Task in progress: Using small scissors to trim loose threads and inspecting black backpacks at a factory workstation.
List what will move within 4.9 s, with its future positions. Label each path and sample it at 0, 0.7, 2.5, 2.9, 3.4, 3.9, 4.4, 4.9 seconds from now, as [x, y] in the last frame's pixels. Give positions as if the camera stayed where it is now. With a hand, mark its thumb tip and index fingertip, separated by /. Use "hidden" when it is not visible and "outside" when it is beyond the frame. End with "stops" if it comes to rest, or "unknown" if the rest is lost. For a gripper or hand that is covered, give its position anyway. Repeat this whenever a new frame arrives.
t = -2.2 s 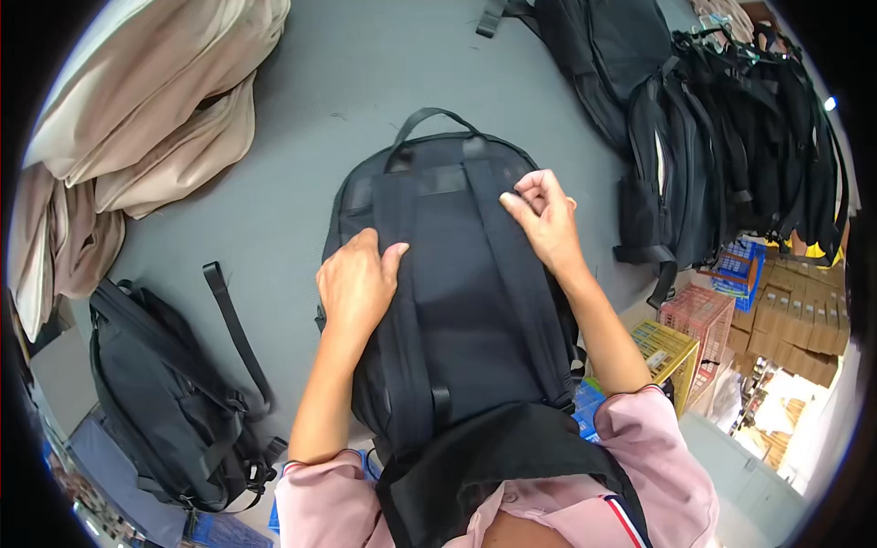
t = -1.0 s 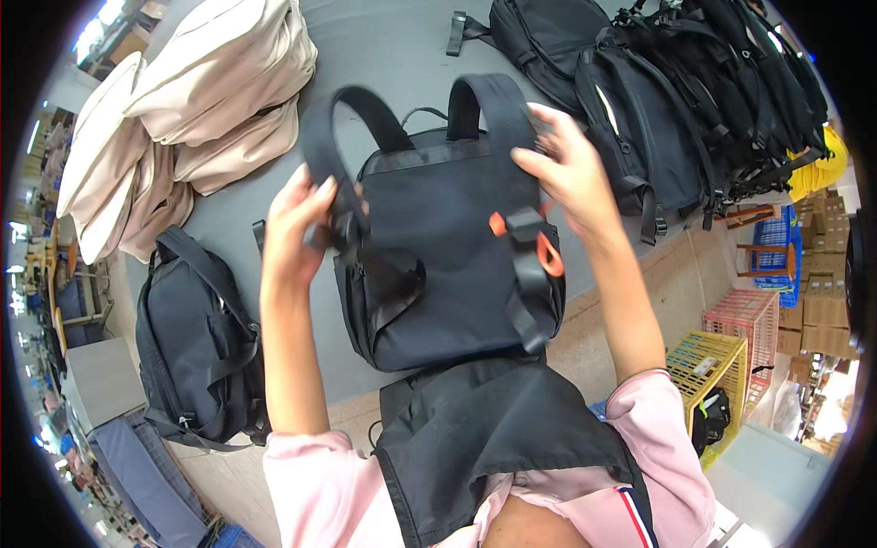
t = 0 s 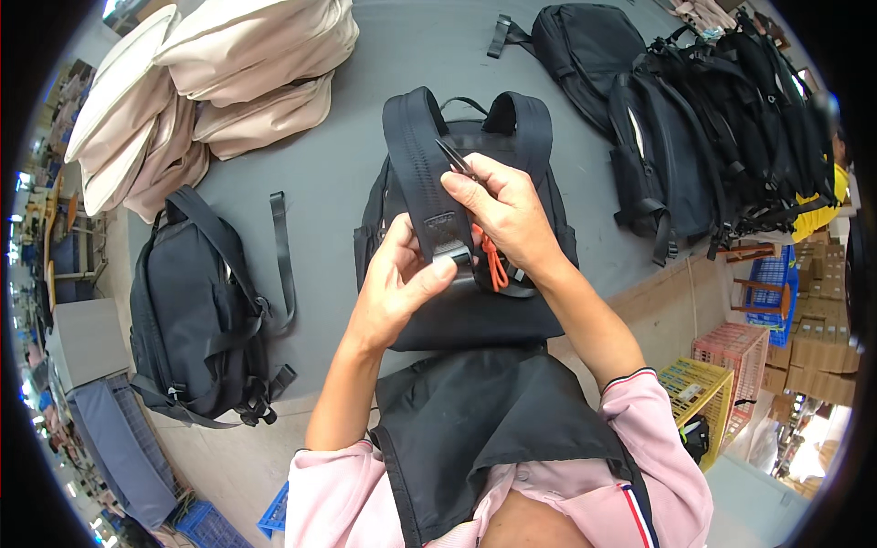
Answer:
black backpack: [463, 230] [466, 237] [467, 237] [466, 244] [465, 244] [470, 255] [464, 249] [464, 247]
small thread snips with orange cord: [462, 166] [553, 262] [547, 249] [479, 237] [461, 229] [411, 215] [488, 283] [481, 285]
left hand: [450, 255]/[448, 208] [473, 256]/[458, 227] [438, 227]/[466, 236] [471, 326]/[444, 280] [432, 290]/[428, 263] [460, 306]/[434, 295] [412, 260]/[440, 269] [419, 258]/[444, 274]
right hand: [443, 185]/[445, 191] [515, 281]/[517, 286] [513, 255]/[514, 243] [452, 243]/[471, 231] [450, 232]/[452, 203] [393, 221]/[397, 243] [487, 290]/[488, 267] [478, 294]/[481, 274]

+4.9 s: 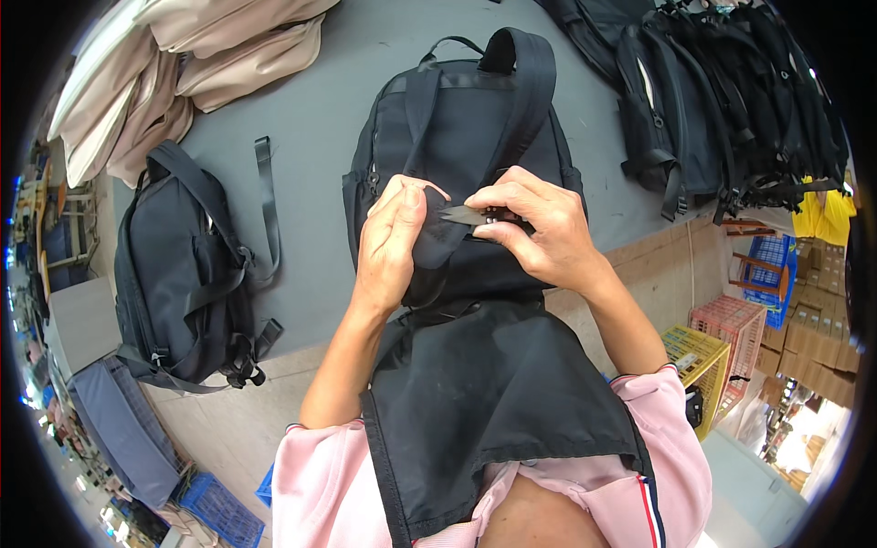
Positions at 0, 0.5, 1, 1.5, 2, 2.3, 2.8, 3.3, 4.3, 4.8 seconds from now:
black backpack: [463, 181] [466, 184] [470, 185] [471, 179] [470, 179] [485, 177] [468, 184] stops
small thread snips with orange cord: [484, 216] [496, 257] [506, 212] [497, 186] [533, 194] [557, 205] [513, 248] [525, 288] [551, 277] [511, 267]
left hand: [413, 185]/[441, 206] [430, 136]/[445, 165] [454, 99]/[463, 100] [456, 195]/[455, 164] [454, 205]/[445, 185] [427, 220]/[438, 218] [447, 265]/[461, 261] [461, 259]/[473, 256] [483, 251]/[492, 245] [458, 296]/[463, 277]
right hand: [481, 228]/[484, 204] [466, 279]/[481, 232] [491, 210]/[495, 198] [513, 199]/[497, 163] [521, 194]/[521, 168] [526, 192]/[512, 174] [503, 258]/[511, 232] [519, 297]/[532, 274] [532, 285]/[552, 250] [476, 261]/[467, 251]

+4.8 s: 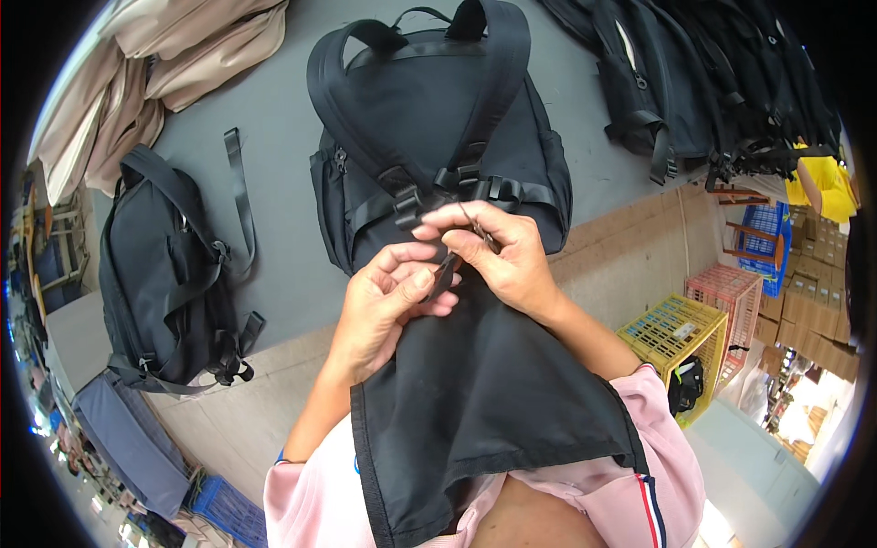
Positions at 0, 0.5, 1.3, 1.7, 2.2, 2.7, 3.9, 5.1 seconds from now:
black backpack: [438, 151] [435, 151] [438, 150] [432, 149] [436, 150] [440, 152] [461, 124] [456, 126]
small thread snips with orange cord: [484, 236] [497, 250] [488, 251] [487, 248] [376, 233] [395, 214] [502, 228] [486, 223]
left hand: [428, 271]/[435, 251] [442, 261]/[440, 240] [446, 260]/[442, 240] [439, 258]/[438, 238] [345, 176]/[310, 170] [371, 205]/[324, 187] [384, 147]/[363, 126] [380, 149]/[361, 127]
right hand: [445, 232]/[435, 222] [488, 262]/[494, 232] [483, 258]/[489, 237] [479, 257]/[484, 237] [373, 228]/[345, 213] [398, 219]/[402, 207] [507, 243]/[508, 212] [497, 237]/[490, 207]

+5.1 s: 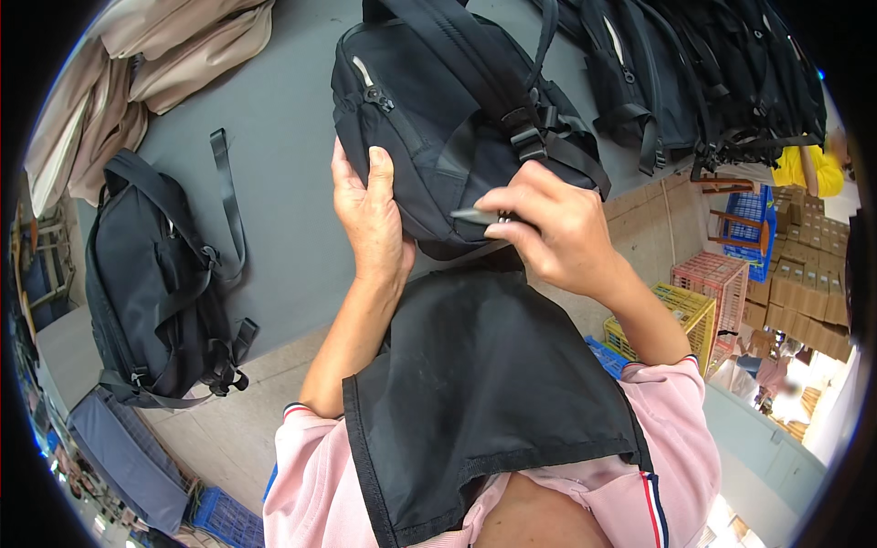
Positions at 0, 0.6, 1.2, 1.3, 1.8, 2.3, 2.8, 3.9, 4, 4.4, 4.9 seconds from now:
black backpack: [455, 121] [468, 130] [477, 124] [486, 122] [474, 130] [477, 134] [487, 140] [494, 135] [490, 133] [478, 133] [472, 134]
small thread snips with orange cord: [491, 216] [553, 248] [486, 219] [468, 210] [474, 228] [514, 237] [532, 240] [562, 230] [566, 230] [577, 236] [549, 210]
left hand: [379, 144]/[356, 123] [395, 169]/[355, 149] [416, 197]/[405, 170] [426, 193]/[419, 171] [404, 199]/[404, 170] [420, 220]/[419, 185] [490, 194]/[459, 186] [506, 195]/[468, 156] [522, 235]/[516, 178] [485, 220]/[493, 197] [491, 217]/[491, 216]
right hand: [500, 231]/[495, 201] [516, 251]/[525, 245] [480, 211]/[477, 204] [474, 206]/[467, 196] [467, 241]/[477, 216] [496, 245]/[497, 220] [512, 243]/[521, 227] [526, 214]/[554, 212] [529, 212]/[555, 210] [540, 225]/[551, 209] [560, 222]/[557, 196]

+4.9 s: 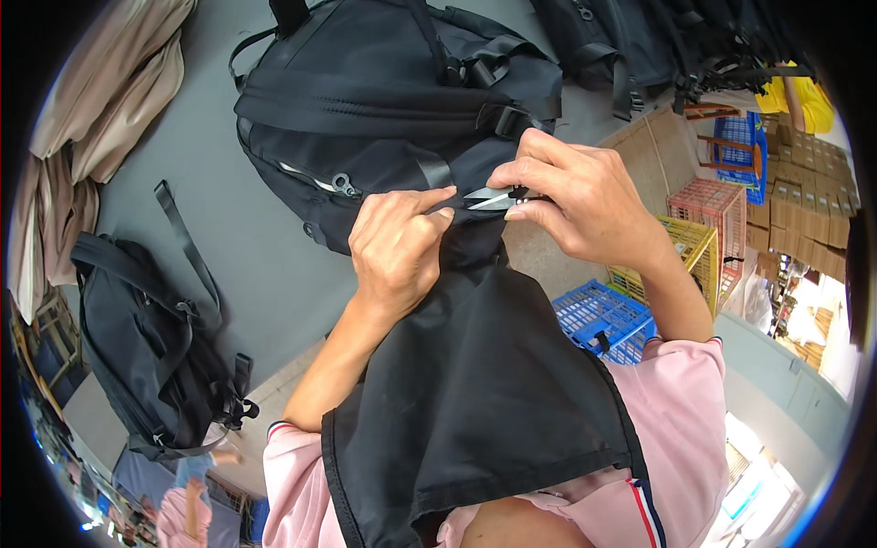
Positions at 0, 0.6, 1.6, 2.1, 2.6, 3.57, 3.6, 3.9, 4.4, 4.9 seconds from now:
black backpack: [397, 126] [395, 130] [388, 119] [352, 137] [345, 139] [335, 148] [333, 149] [333, 143] [335, 140] [334, 148]
small thread snips with orange cord: [504, 197] [491, 200] [494, 199] [527, 208] [504, 162] [492, 100] [488, 101] [493, 104] [498, 123] [512, 125]
left hand: [441, 214]/[438, 218] [445, 210]/[437, 218] [398, 212]/[398, 216] [362, 295]/[359, 278] [347, 210]/[351, 167] [420, 170]/[418, 140] [437, 159]/[431, 134] [438, 86]/[431, 52] [451, 77]/[441, 82] [447, 68]/[445, 81]
right hand: [520, 208]/[510, 179] [515, 202]/[502, 190] [472, 215]/[467, 172] [494, 192]/[488, 192] [484, 154]/[486, 144] [463, 103]/[487, 89] [450, 107]/[478, 93] [451, 113]/[474, 93] [450, 142]/[456, 113] [523, 144]/[521, 104]

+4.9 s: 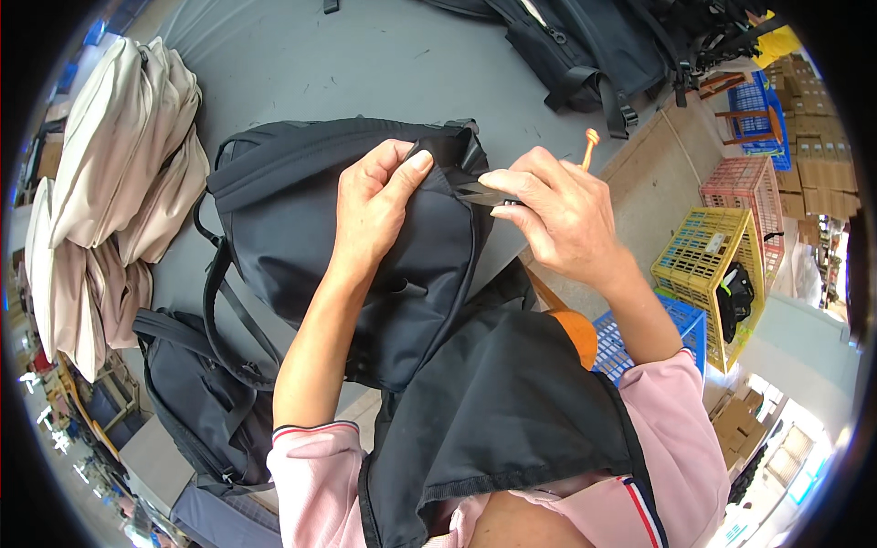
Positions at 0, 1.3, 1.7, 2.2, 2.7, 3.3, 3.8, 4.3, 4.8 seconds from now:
black backpack: [349, 244] [351, 255] [355, 253] [345, 254] [343, 263] [340, 269] [324, 262] [306, 272] [309, 272]
small thread snips with orange cord: [493, 196] [506, 200] [460, 146] [480, 184] [470, 218] [459, 235] [481, 200] [491, 165] [484, 179]
left hand: [427, 154]/[431, 163] [375, 196]/[376, 202] [381, 196]/[393, 176] [312, 212]/[328, 174] [424, 229]/[430, 208] [442, 248]/[449, 234] [439, 238]/[443, 227] [440, 205]/[431, 165] [436, 202]/[428, 168]
right hand: [509, 208]/[496, 176] [479, 212]/[485, 202] [436, 165]/[436, 155] [447, 195]/[452, 178] [462, 231]/[463, 194] [470, 236]/[464, 221] [452, 208]/[447, 173] [460, 174]/[448, 170] [456, 179]/[475, 180]

